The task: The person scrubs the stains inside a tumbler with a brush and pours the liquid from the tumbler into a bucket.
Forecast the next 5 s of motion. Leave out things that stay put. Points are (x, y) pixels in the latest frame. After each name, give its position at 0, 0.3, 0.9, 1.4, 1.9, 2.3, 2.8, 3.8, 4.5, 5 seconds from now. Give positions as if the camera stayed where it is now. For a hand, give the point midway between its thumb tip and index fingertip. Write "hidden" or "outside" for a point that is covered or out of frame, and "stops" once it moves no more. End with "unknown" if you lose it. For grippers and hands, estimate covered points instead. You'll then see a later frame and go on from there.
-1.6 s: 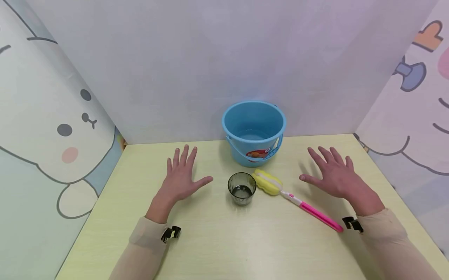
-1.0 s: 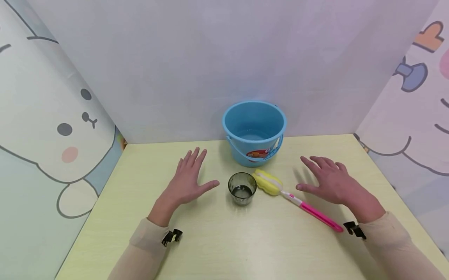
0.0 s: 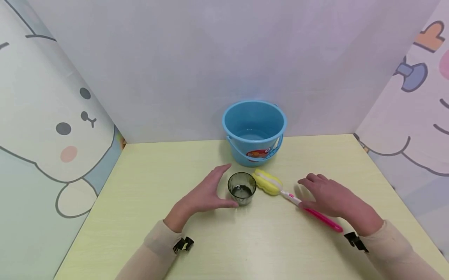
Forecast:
yellow sponge brush with pink and white handle: (291, 197) (291, 197) (291, 195) (292, 194) (292, 186) (295, 178) (301, 168) (276, 162) (256, 168) (251, 170)
left hand: (235, 185) (240, 188) (242, 190) stops
right hand: (302, 199) (304, 206) (305, 210) (306, 206) (307, 195) (312, 186) (322, 175) (300, 161) (271, 163) (262, 164)

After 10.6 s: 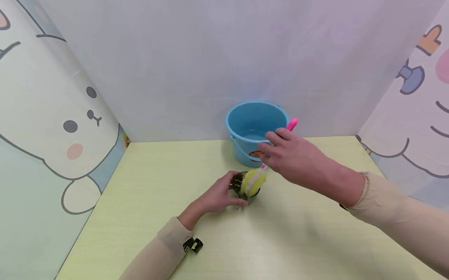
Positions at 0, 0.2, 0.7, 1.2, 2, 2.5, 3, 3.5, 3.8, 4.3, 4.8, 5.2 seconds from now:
yellow sponge brush with pink and white handle: (263, 167) (264, 168) (264, 168) (261, 168) (262, 163) (266, 164) (266, 168) (264, 168) (264, 165) (266, 163) (273, 162) (276, 165)
right hand: (274, 165) (276, 164) (276, 165) (273, 167) (276, 160) (280, 162) (278, 164) (277, 166) (277, 165) (280, 160) (288, 160) (293, 164)

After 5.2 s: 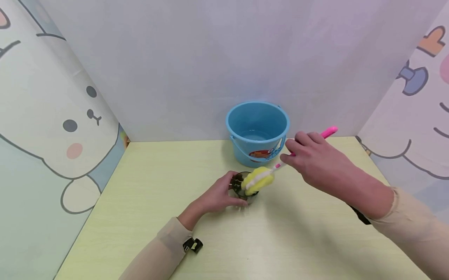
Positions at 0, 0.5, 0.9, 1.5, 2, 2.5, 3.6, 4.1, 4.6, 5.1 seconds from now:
yellow sponge brush with pink and white handle: (278, 166) (277, 170) (272, 171) (267, 169) (269, 165) (274, 167) (284, 172) (286, 174) (290, 173) (297, 170)
right hand: (295, 165) (293, 169) (286, 169) (281, 167) (282, 165) (290, 171) (297, 177) (300, 179) (303, 179) (311, 177)

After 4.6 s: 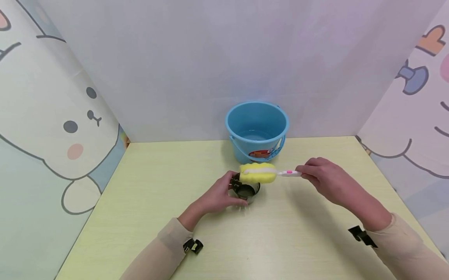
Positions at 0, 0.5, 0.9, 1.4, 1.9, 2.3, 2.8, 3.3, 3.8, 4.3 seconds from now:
yellow sponge brush with pink and white handle: (289, 173) (296, 170) (302, 169) (307, 172) (308, 175) (309, 179) (307, 184) (306, 187) stops
right hand: (303, 179) (310, 177) (317, 177) (322, 178) (323, 181) (323, 185) (321, 189) (320, 191) stops

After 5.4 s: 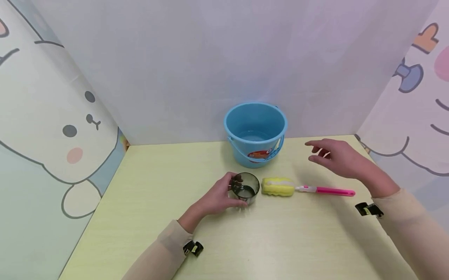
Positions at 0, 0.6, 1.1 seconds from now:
right hand: (311, 154) (301, 128) (294, 113)

